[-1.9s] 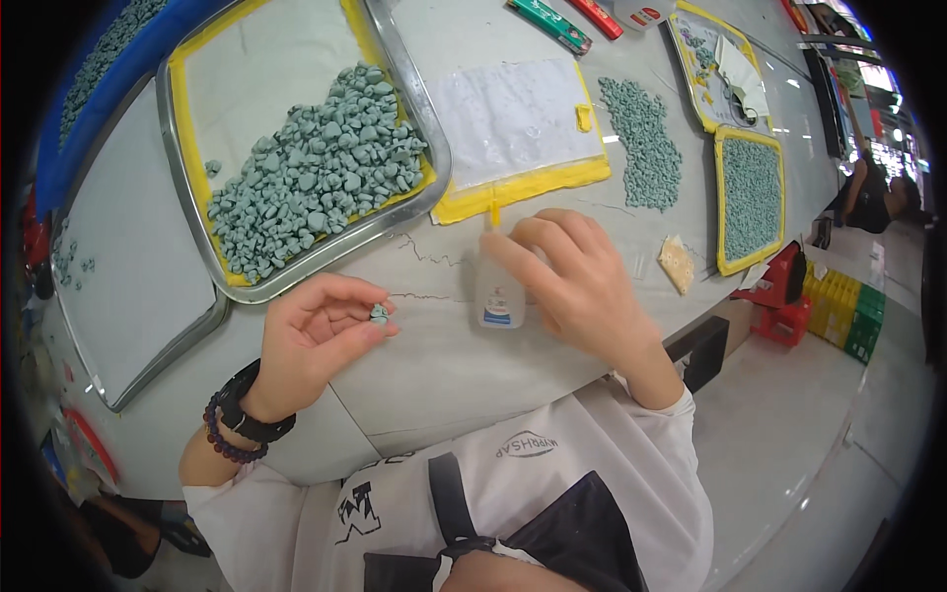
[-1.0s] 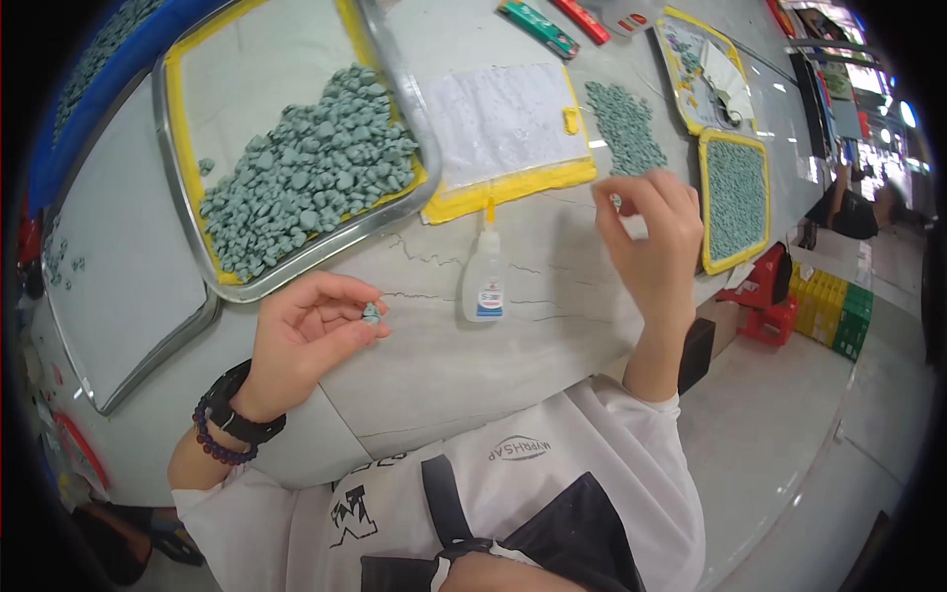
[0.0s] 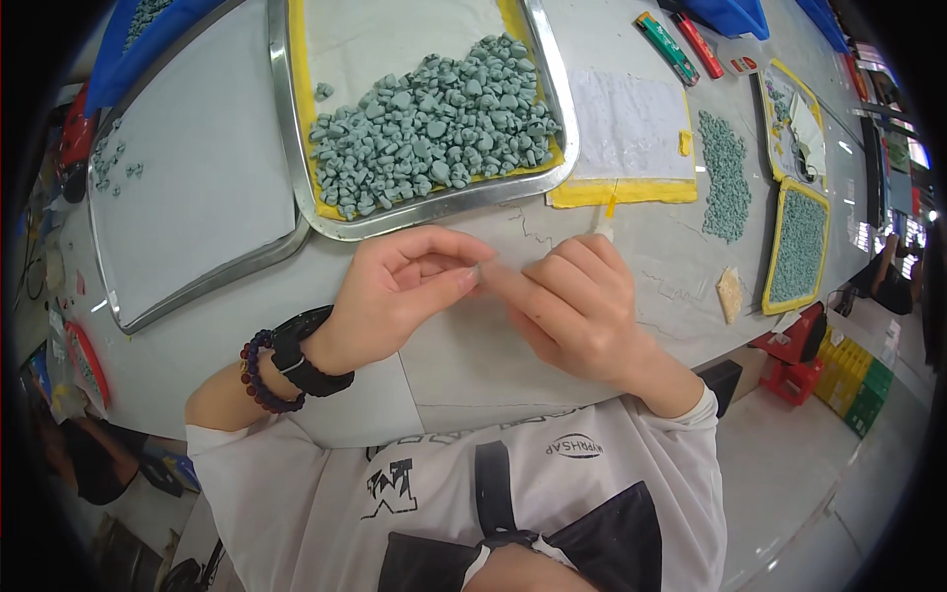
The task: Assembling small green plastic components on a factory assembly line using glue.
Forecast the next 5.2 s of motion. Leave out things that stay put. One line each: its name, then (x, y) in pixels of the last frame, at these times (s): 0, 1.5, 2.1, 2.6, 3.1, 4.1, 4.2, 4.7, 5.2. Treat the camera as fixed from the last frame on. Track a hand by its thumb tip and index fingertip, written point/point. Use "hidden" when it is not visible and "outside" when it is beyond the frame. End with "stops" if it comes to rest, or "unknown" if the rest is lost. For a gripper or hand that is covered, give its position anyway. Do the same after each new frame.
glue bottle with yellow nozzle: (604, 231) (604, 231) (604, 231) (604, 231) (604, 231) (604, 231) (604, 231) (586, 273) (666, 384)
small green plastic component: (478, 274) (479, 288) (476, 298) (479, 296) (483, 294) (482, 302) (482, 305) (153, 74) (153, 74)
small green plastic component: (323, 92) (323, 92) (323, 92) (323, 92) (323, 92) (323, 92) (323, 92) (323, 92) (352, 278)
left hand: (463, 279)/(485, 252) (463, 298)/(486, 270) (458, 307)/(478, 282) (465, 317)/(487, 301) (469, 307)/(490, 274) (470, 312)/(491, 289) (461, 314)/(484, 296) (295, 107)/(312, 84) (421, 254)/(462, 228)
right hand: (519, 294)/(501, 279) (509, 295)/(505, 285) (500, 305)/(502, 291) (511, 312)/(505, 306) (511, 304)/(509, 295) (508, 304)/(505, 302) (509, 315)/(507, 310) (572, 305)/(583, 236) (577, 375)/(611, 340)

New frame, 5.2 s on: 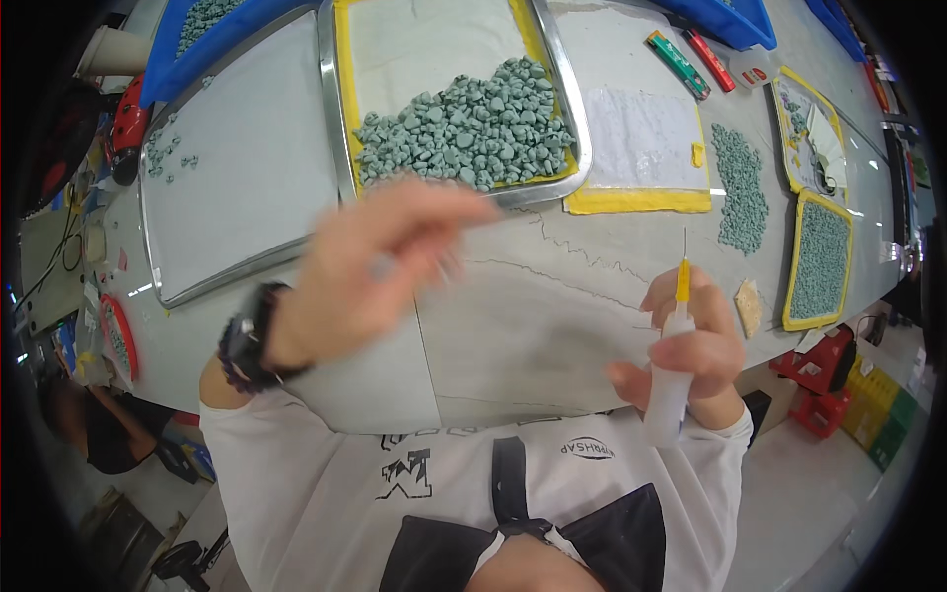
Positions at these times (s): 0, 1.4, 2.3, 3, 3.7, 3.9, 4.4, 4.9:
glue bottle with yellow nozzle: (670, 377) (586, 349) (593, 349) (601, 359) (574, 238) stops
small green plastic component: (382, 266) (510, 277) (511, 278) (514, 280) (501, 288) stops
left hand: (444, 249)/(479, 226) (498, 292)/(510, 263) (498, 293)/(512, 264) (500, 292)/(517, 263) (487, 303)/(510, 273) stops
right hand: (586, 370)/(616, 332) (551, 363)/(537, 316) (561, 367)/(540, 316) (571, 378)/(555, 321) (738, 219)/(742, 211) (731, 218)/(736, 212) (724, 206)/(730, 202) (720, 205)/(725, 200)

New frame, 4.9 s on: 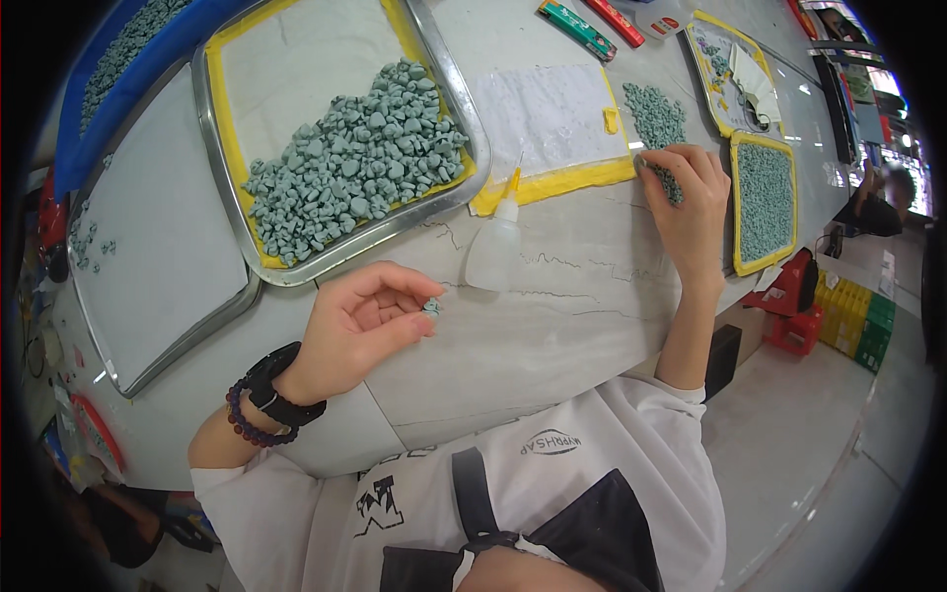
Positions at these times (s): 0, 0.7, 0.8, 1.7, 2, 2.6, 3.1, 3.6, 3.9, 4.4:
left hand: (421, 326)/(432, 291) (412, 324)/(427, 288) (414, 319)/(429, 282) (419, 323)/(429, 290) (419, 327)/(427, 297) (417, 322)/(427, 303) (413, 322)/(426, 300) (409, 317)/(422, 291) (408, 323)/(421, 298) (405, 313)/(426, 276)
right hand: (649, 171)/(655, 165) (515, 305)/(510, 305) (485, 308)/(469, 305) (462, 308)/(452, 302) (449, 311)/(452, 301) (460, 312)/(453, 303) (463, 312)/(451, 306) (454, 303)/(449, 293) (452, 316)/(444, 303) (456, 314)/(455, 296)

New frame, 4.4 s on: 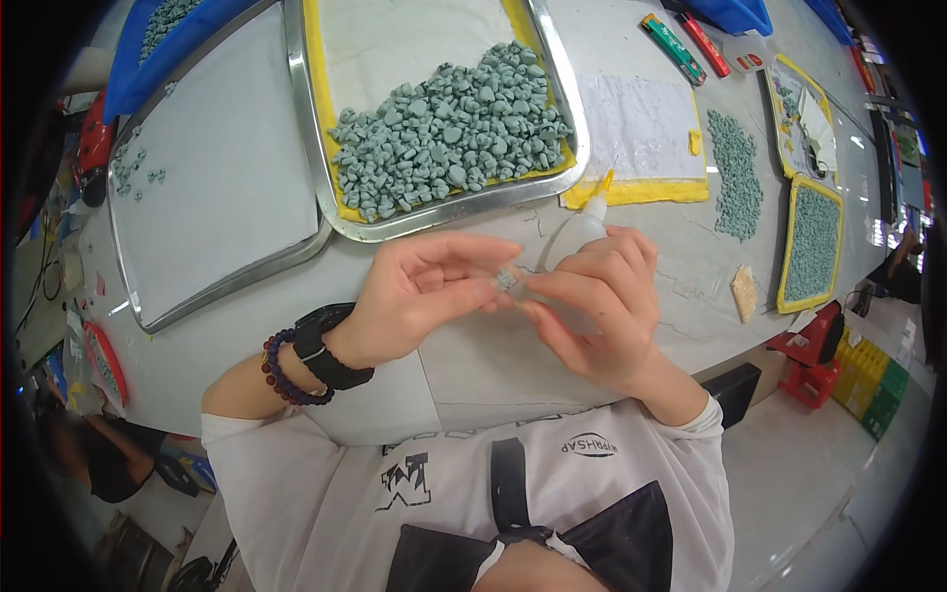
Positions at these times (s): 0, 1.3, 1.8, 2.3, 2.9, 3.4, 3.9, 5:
glue bottle with yellow nozzle: (576, 237) (576, 237) (575, 246) (642, 347) (597, 353) (595, 352) (598, 351) (603, 353)
small green plastic component: (507, 280) (218, 158) stops
small green plastic component: hidden hidden (511, 391) (493, 266) (502, 284) (503, 284) hidden (505, 284)
left hand: (481, 290)/(509, 256) (335, 110)/(341, 93) (495, 404)/(520, 385) (482, 284)/(500, 245) (489, 302)/(510, 265) (489, 303)/(510, 265) unknown
right hand: (530, 300)/(539, 281) (669, 289)/(681, 273) (557, 296)/(587, 227) (594, 417)/(612, 309) (566, 395)/(542, 317) (564, 380)/(541, 315) (549, 371)/(539, 315) (559, 370)/(546, 319)

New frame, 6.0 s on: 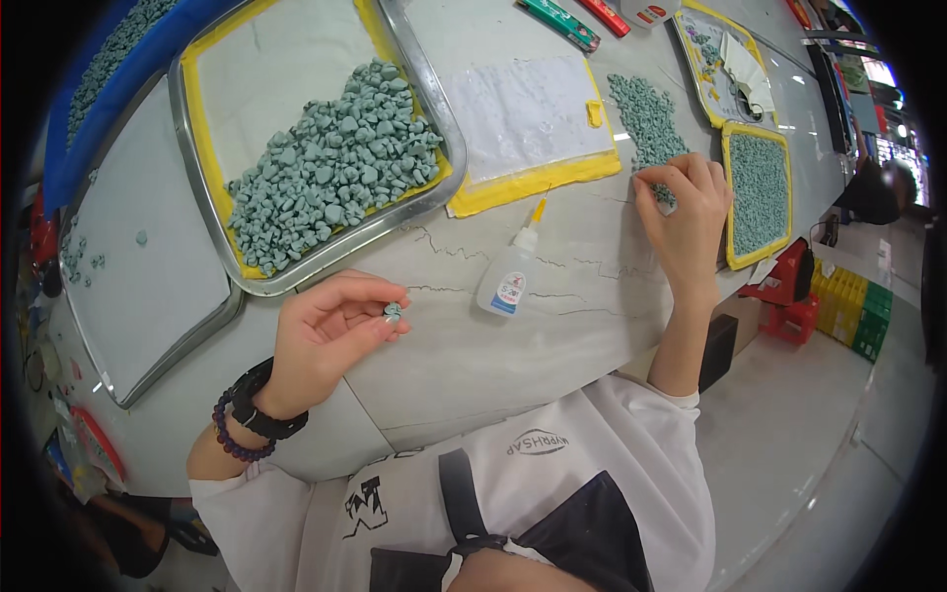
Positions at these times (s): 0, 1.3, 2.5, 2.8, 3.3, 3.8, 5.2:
small green plastic component: (392, 311) (421, 341) (398, 297) (398, 296) (406, 308) (403, 314) (402, 314)
left hand: (382, 329)/(396, 292) (409, 360)/(430, 317) (385, 316)/(398, 276) (385, 312)/(398, 272) (393, 331)/(411, 291) (389, 329)/(407, 297) (387, 326)/(403, 296)
right hand: (648, 184)/(653, 180) (457, 306)/(435, 300) (453, 372)/(441, 371) (445, 369)/(438, 361) (443, 311)/(425, 307) (434, 315)/(422, 306) (427, 318)/(422, 309)

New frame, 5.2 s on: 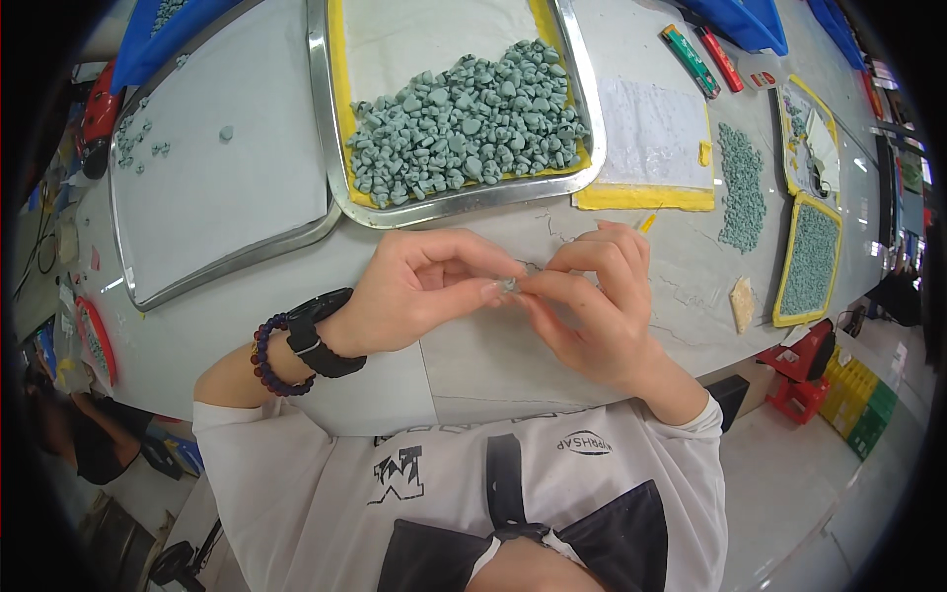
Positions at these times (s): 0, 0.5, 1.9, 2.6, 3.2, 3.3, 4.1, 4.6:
glue bottle with yellow nozzle: (638, 234) (638, 234) (616, 264) (659, 315) (647, 351) (649, 353) (633, 361) (604, 354)
small green plastic component: (507, 284) (505, 298) (499, 283) (494, 277) (378, 181) (358, 165) (232, 69) (232, 69)
left hand: (490, 292)/(515, 267) (480, 307)/(509, 290) (482, 291)/(503, 255) (481, 294)/(495, 268) (255, 143)/(264, 113) (323, 113)/(345, 82) (496, 290)/(522, 262) (498, 296)/(519, 249)
right hand: (526, 295)/(535, 283) (527, 305)/(523, 296) (588, 312)/(621, 237) (596, 303)/(645, 263) (591, 355)/(625, 289) (584, 349)/(623, 294) (575, 403)/(589, 309) (580, 407)/(550, 318)

